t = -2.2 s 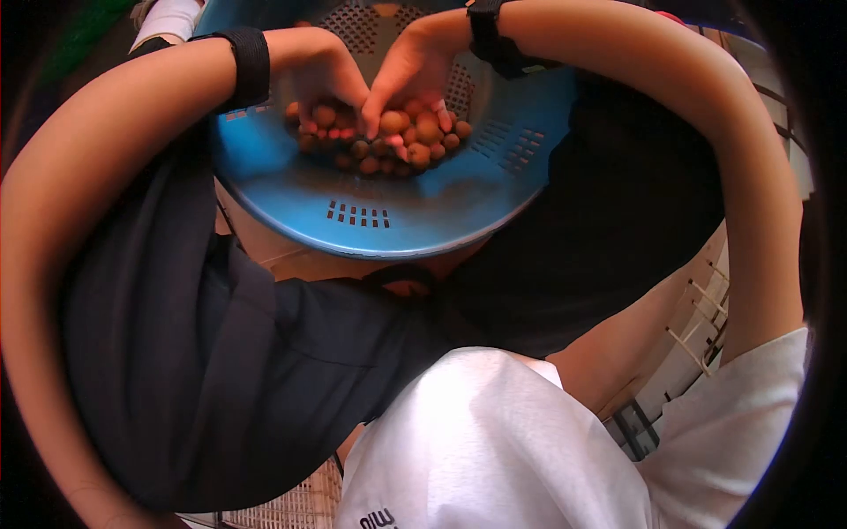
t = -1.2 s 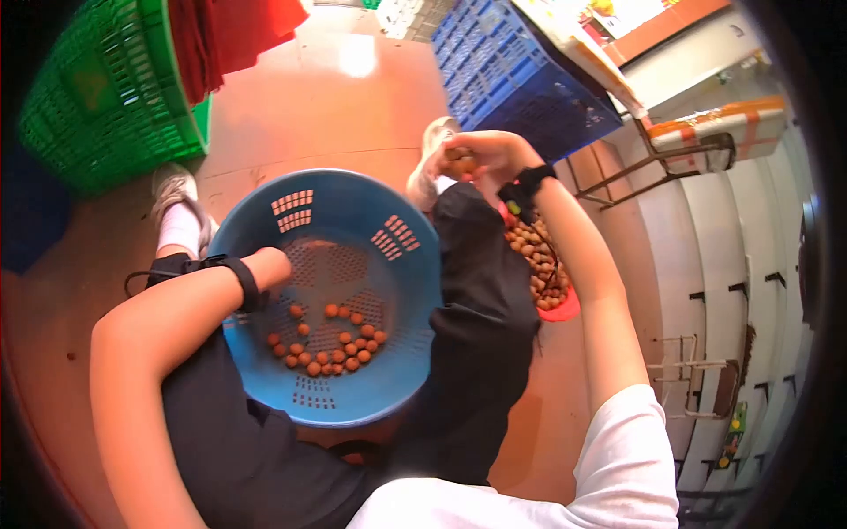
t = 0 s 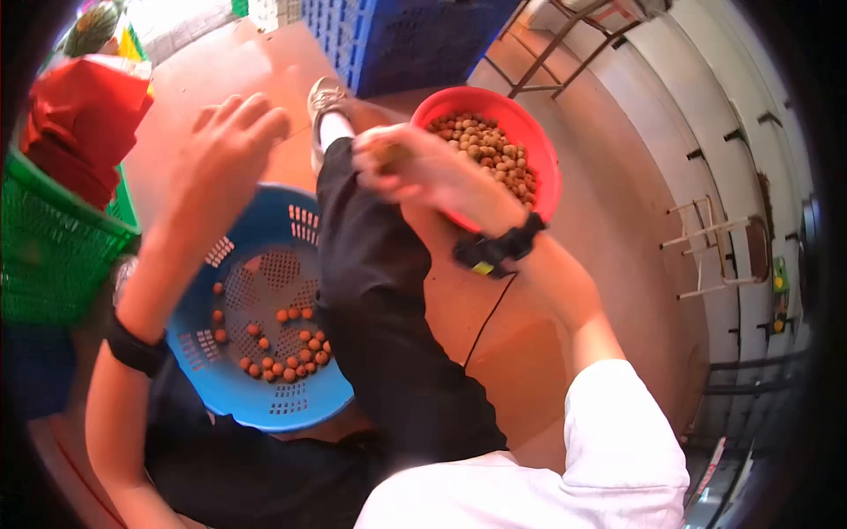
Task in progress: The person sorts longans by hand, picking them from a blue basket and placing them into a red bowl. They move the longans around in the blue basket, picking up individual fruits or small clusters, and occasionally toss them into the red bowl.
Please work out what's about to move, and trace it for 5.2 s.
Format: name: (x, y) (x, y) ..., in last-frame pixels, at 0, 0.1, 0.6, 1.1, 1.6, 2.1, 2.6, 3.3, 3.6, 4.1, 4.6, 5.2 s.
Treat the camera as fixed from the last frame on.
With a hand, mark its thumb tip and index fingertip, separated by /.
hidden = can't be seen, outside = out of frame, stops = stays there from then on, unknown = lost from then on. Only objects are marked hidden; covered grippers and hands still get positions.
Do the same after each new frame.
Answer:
handful of longans: (389, 157) (437, 145) hidden hidden hidden hidden hidden hidden hidden hidden hidden hidden
handful of longans: hidden hidden hidden hidden hidden hidden hidden hidden hidden (322, 370) (271, 346) (237, 221)
left hand: (273, 147)/(276, 130) (225, 177)/(225, 170) (231, 311)/(230, 287) (233, 327)/(234, 326) (264, 355)/(272, 349) (250, 346)/(250, 338) (242, 362)/(250, 357) (278, 371)/(293, 350) (279, 371)/(290, 353) (275, 371)/(287, 354) (269, 361)/(280, 354) (247, 333)/(258, 328)
right hand: (380, 137)/(369, 153) (437, 138)/(430, 135) (372, 331)/(359, 315) (312, 347)/(315, 344) (326, 356)/(296, 337) (417, 266)/(389, 251) (314, 253)/(298, 257) (301, 349)/(311, 339) (304, 359)/(327, 349) (307, 387)/(327, 380) (257, 366)/(274, 363) (215, 218)/(244, 218)

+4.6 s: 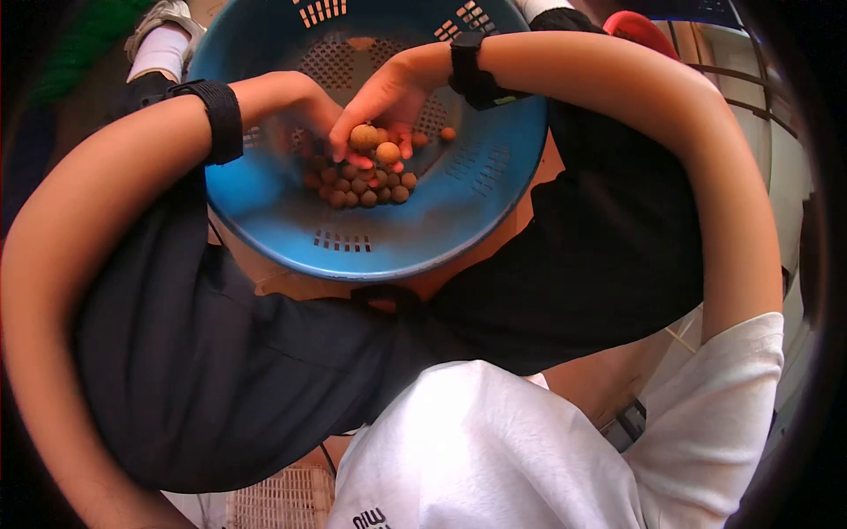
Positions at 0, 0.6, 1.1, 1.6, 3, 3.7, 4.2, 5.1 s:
handful of longans: (375, 144) outside hidden hidden hidden hidden hidden hidden
handful of longans: hidden hidden hidden hidden (435, 185) (378, 90) (362, 58) outside
handful of longans: hidden hidden hidden hidden (294, 185) (306, 174) (370, 8) hidden
left hand: (342, 164)/(349, 159) (314, 117)/(325, 117) (309, 121)/(307, 119) (334, 170)/(364, 143) (300, 207)/(302, 204) (346, 190)/(321, 200) outside/(388, 12) outside
right hand: (339, 165)/(365, 169) outside (651, 46)/(660, 55) (398, 154)/(366, 137) (430, 221)/(426, 213) (344, 97)/(368, 108) (317, 32)/(325, 76) outside

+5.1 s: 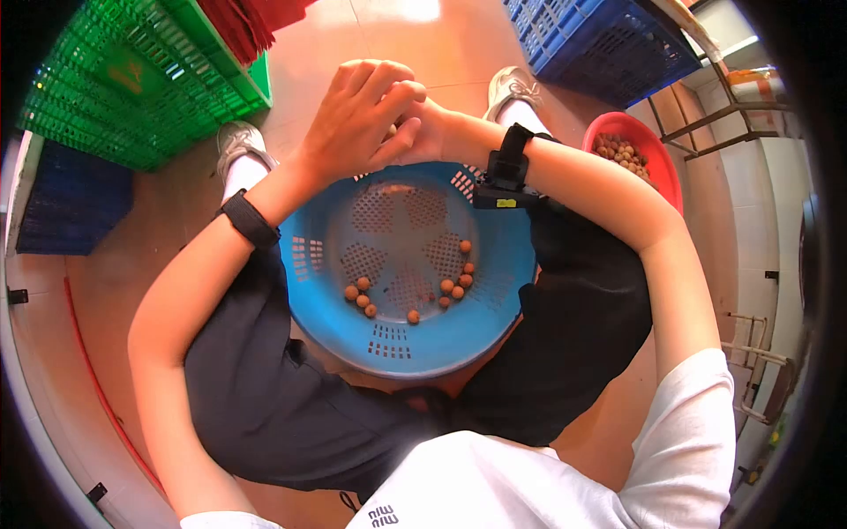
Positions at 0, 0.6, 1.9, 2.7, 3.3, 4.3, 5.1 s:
handful of longans: (435, 88) (462, 6) hidden hidden hidden hidden hidden
left hand: (410, 120)/(414, 94) (375, 80)/(384, 82) (363, 271)/(362, 265) (375, 323)/(384, 316) (407, 326)/(417, 304) (416, 284)/(428, 264) (403, 304)/(432, 296)
right hand: (371, 86)/(358, 107) outside (550, 279)/(546, 272) (468, 278)/(447, 253) (461, 268)/(449, 247) (447, 339)/(439, 330) (458, 329)/(456, 316)

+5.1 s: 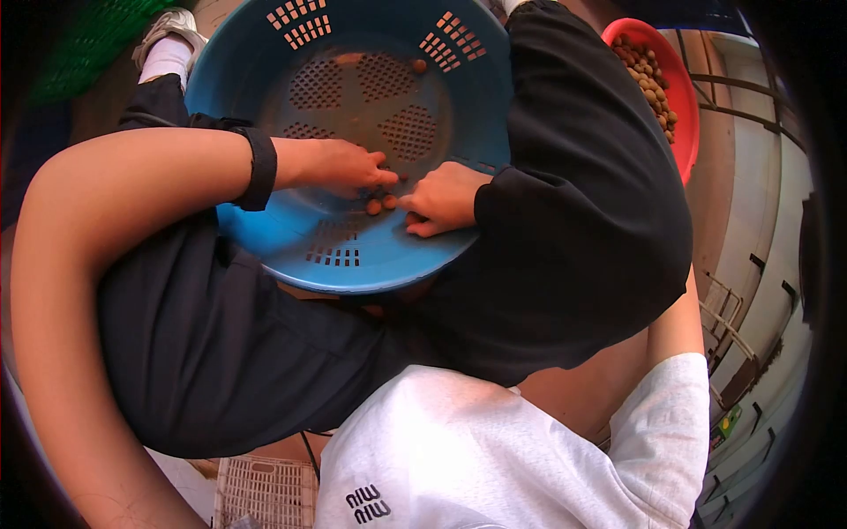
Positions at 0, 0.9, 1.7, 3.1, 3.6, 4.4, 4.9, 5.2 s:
left hand: (352, 194)/(389, 184) (343, 188)/(347, 183) (294, 152)/(296, 138) (323, 217)/(320, 216) (355, 213)/(354, 203) (459, 207)/(489, 192) (365, 65)/(402, 57) (382, 75)/(404, 62)
right hand: (418, 230)/(417, 212) (663, 144)/(675, 127) (446, 136)/(417, 95) (399, 224)/(374, 212) (416, 220)/(406, 206) (476, 221)/(476, 210) (636, 180)/(626, 186) (687, 180)/(667, 166)

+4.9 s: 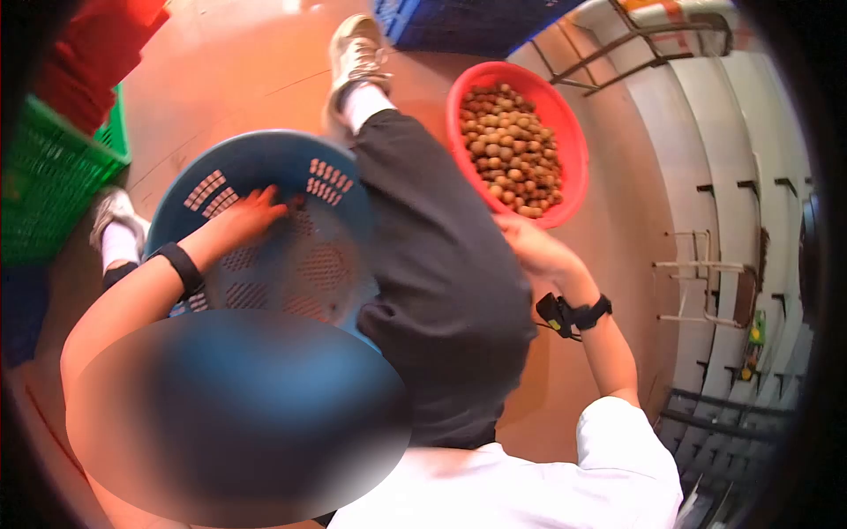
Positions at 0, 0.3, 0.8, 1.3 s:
left hand: (267, 220)/(293, 204) (282, 225)/(296, 207) (285, 221)/(302, 210) (325, 141)/(319, 125)
right hand: (500, 229)/(496, 238) (573, 185)/(552, 185) (538, 212)/(520, 212) (545, 215)/(513, 222)

